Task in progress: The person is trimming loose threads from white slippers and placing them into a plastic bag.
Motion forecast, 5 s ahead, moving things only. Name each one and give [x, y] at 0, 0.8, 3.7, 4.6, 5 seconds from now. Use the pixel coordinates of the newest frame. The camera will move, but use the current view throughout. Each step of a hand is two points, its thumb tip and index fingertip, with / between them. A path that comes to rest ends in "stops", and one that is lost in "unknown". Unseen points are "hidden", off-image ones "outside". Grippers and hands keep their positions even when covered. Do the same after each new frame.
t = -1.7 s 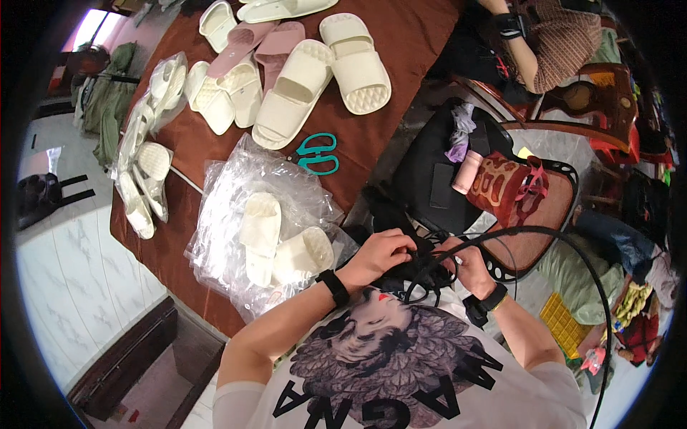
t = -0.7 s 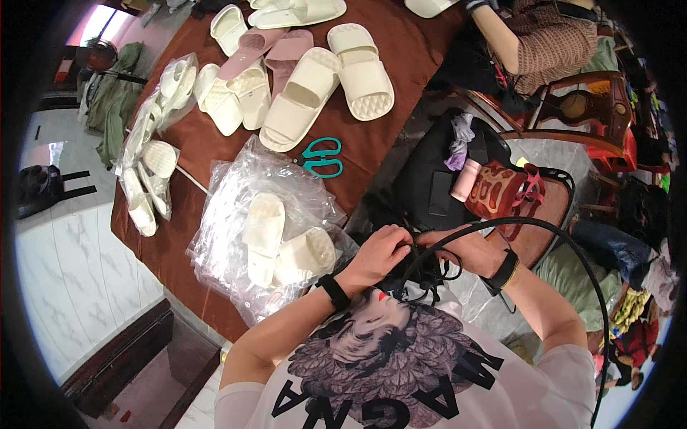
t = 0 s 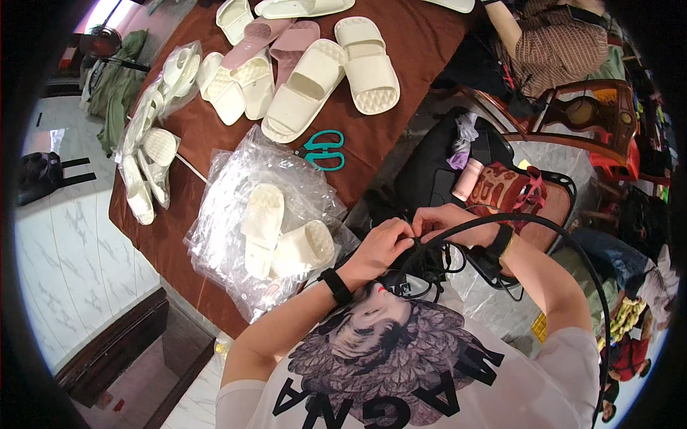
white slipper: [262, 228] [262, 228] [251, 255] [192, 332] [251, 209]
white slipper: [303, 249] [303, 249] [290, 272] [223, 336] [272, 250]
clear plastic bag: [274, 223] [274, 223] [270, 241] [260, 229] [259, 238]
left hand: [414, 241]/[408, 234] [421, 249]/[423, 239] [271, 263]/[264, 251] [205, 335]/[202, 328] [278, 222]/[274, 218]
right hand: [425, 242]/[418, 231] [442, 251]/[441, 245] [305, 171]/[303, 164] [306, 161]/[315, 160] [308, 165]/[313, 160]

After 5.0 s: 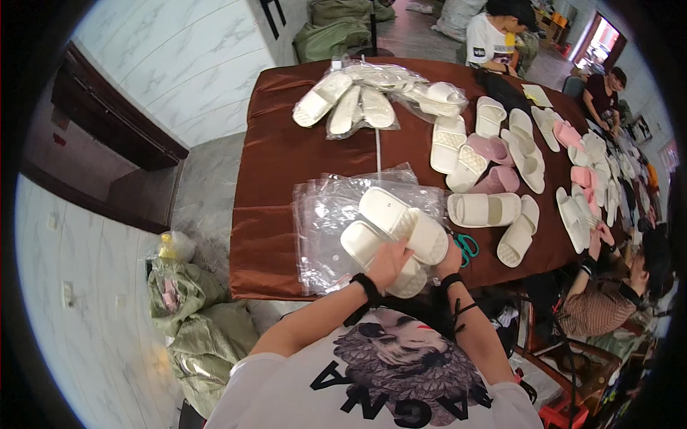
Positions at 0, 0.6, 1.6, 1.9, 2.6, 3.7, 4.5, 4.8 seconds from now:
teal-handled scissors: [464, 246] [464, 246] [463, 246] [471, 251] [400, 260] [476, 259] hidden hidden
white slipper: [403, 223] [360, 231] [349, 233] stops
white slipper: [376, 256] [354, 271] [386, 253] [388, 251] [388, 249] [379, 256] stops
clear plastic bag: [360, 238] [377, 241] stops
left hand: [404, 249]/[400, 243] [363, 250]/[360, 246] [361, 250]/[365, 248] [365, 246]/[371, 245] [368, 250]/[371, 252] [280, 319]/[281, 318] [309, 309]/[310, 309] [318, 319]/[319, 318]
right hand: [437, 241]/[441, 241] [441, 241]/[444, 245] [471, 252]/[474, 234] [475, 263]/[477, 240] [392, 261]/[396, 257] [480, 255]/[484, 239] [432, 237]/[426, 230] [427, 247]/[418, 238]

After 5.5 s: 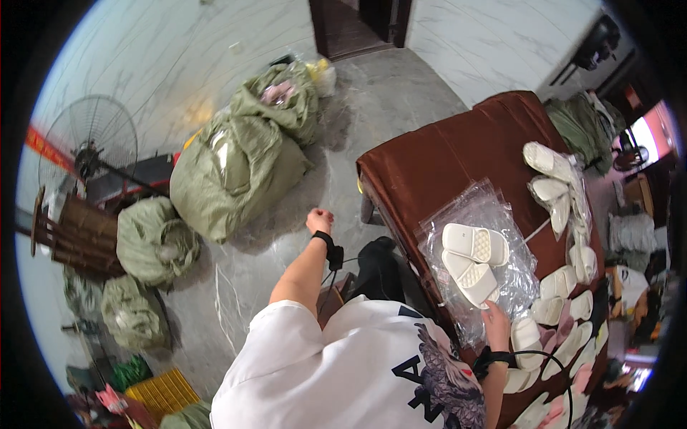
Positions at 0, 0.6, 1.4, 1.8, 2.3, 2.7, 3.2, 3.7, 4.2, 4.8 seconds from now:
white slipper: [476, 243] [476, 243] [476, 243] [480, 246] [470, 243] [511, 244] [539, 248] [531, 275] [558, 364] [592, 334]
white slipper: [471, 279] [472, 280] [472, 280] [478, 281] [484, 299] [487, 288] [504, 283] [495, 297] [535, 367] [578, 349]
left hand: [325, 212]/[327, 213] [346, 151]/[347, 152] [385, 134]/[385, 131] [469, 232]/[492, 228] [472, 229]/[491, 228] [494, 237]/[521, 219] [522, 236]/[527, 236] [506, 267]/[499, 289] [495, 254]/[493, 255] [522, 207]/[529, 187]
right hand: [483, 316]/[488, 305] [487, 327]/[492, 321] [483, 304]/[484, 289] [476, 286]/[474, 284] [476, 321]/[477, 318] [472, 304]/[478, 301] [494, 297]/[503, 293] [508, 304]/[515, 303] [541, 377]/[547, 376] [530, 361]/[534, 358]

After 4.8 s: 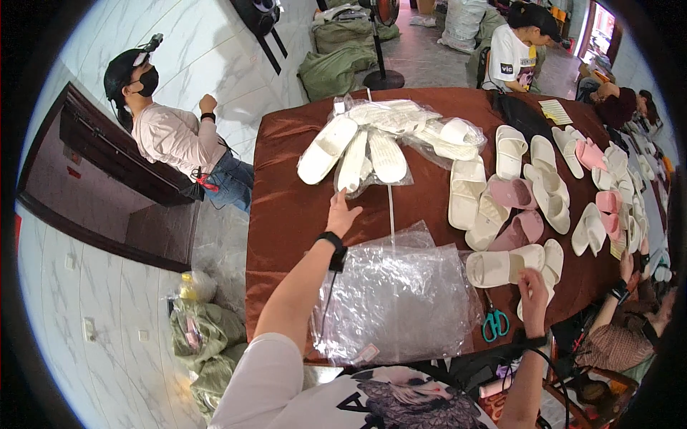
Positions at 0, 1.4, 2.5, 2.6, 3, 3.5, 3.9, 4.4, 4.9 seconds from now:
white slipper: [386, 157] [399, 230] [385, 291] [385, 291] [385, 291] [389, 294] [329, 286] [290, 276] [348, 280]
white slipper: [352, 163] [350, 265] [393, 326] [393, 326] [393, 326] [397, 328] [352, 318] [322, 337] [354, 321]
clear plastic bag: [369, 162] [360, 256] [383, 310] [386, 310] [390, 303] [388, 303] [393, 299] stops
left hand: [359, 210]/[344, 188] [358, 325]/[368, 307] [329, 307]/[324, 296] [332, 307]/[334, 298] [350, 319]/[360, 311] [389, 317]/[399, 310] [324, 306]/[328, 302] [299, 313]/[296, 302] [359, 299]/[353, 295]
right hand: [524, 281]/[525, 274] [417, 258]/[402, 250] [443, 302]/[447, 289] [443, 300]/[449, 288] [443, 296]/[445, 295] [437, 298]/[439, 296] [451, 293]/[453, 292] [458, 299]/[462, 296] [457, 293]/[460, 291]

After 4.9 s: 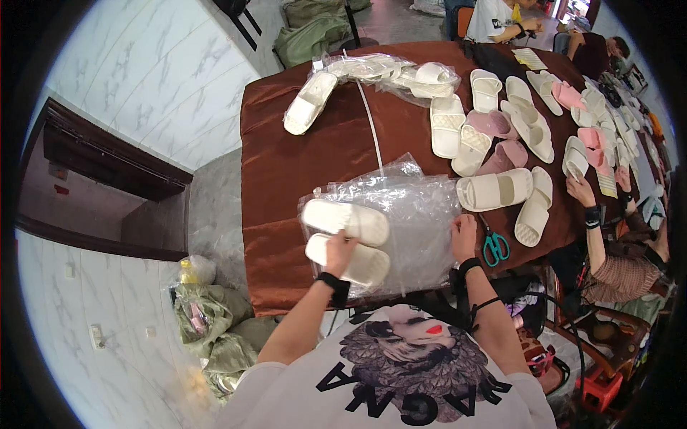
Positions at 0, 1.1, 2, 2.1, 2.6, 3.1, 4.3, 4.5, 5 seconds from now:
teal-handled scissors: [494, 245] [494, 245] [479, 254] [446, 257] [405, 257] [449, 239] [491, 261] [487, 253] [487, 253]
white slipper: [356, 262] [395, 228] [393, 228] stops
left hand: [359, 238]/[352, 236] [374, 247]/[374, 227] [373, 238]/[370, 235] [374, 238]/[371, 235] [375, 238]/[372, 235] [359, 242]/[355, 239] [230, 269]/[230, 270] [249, 267]/[249, 266] [262, 275]/[261, 272]
right hand: [455, 224]/[457, 222] [473, 235]/[475, 220] [475, 251]/[481, 233] [442, 260]/[443, 246] [396, 250]/[397, 256] [449, 239]/[452, 226] [518, 257]/[521, 249] [519, 264]/[523, 260] [502, 267]/[506, 264]

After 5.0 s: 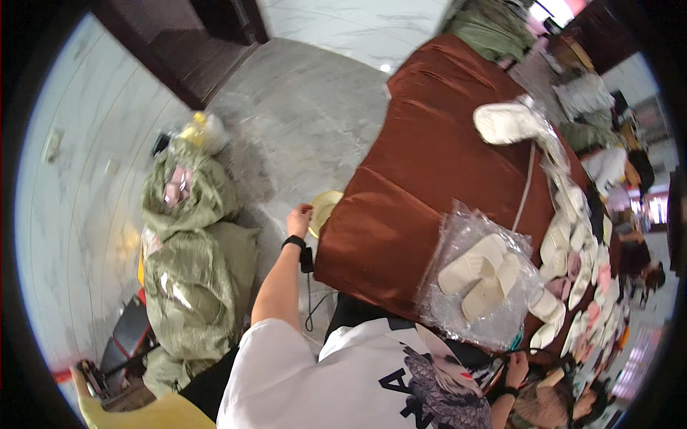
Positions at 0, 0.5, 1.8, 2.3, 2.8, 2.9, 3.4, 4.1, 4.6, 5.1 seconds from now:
white slipper: [472, 264] [472, 264] [449, 267] [447, 301] [449, 310] [457, 332] [470, 373] [475, 385] [489, 361] [551, 259]
white slipper: [491, 287] [491, 287] [510, 285] [498, 297] [490, 301] [491, 300] [493, 317] [491, 300] [514, 359] [558, 285]
left hand: [301, 213]/[300, 208] [457, 241]/[466, 230] [452, 260]/[428, 226] [451, 288]/[419, 267] [457, 298]/[426, 280] [456, 311]/[432, 298] [463, 353]/[445, 334] [463, 368]/[449, 349] [470, 350]/[462, 331] [465, 315]/[467, 303]
right hand: [512, 349]/[514, 347] [495, 302]/[506, 283] [532, 288]/[532, 280] [517, 286]/[518, 286] [512, 292]/[511, 282] [509, 294]/[509, 282] [511, 306]/[507, 296] [503, 296]/[501, 278] [506, 307]/[507, 286] [544, 277]/[544, 267]

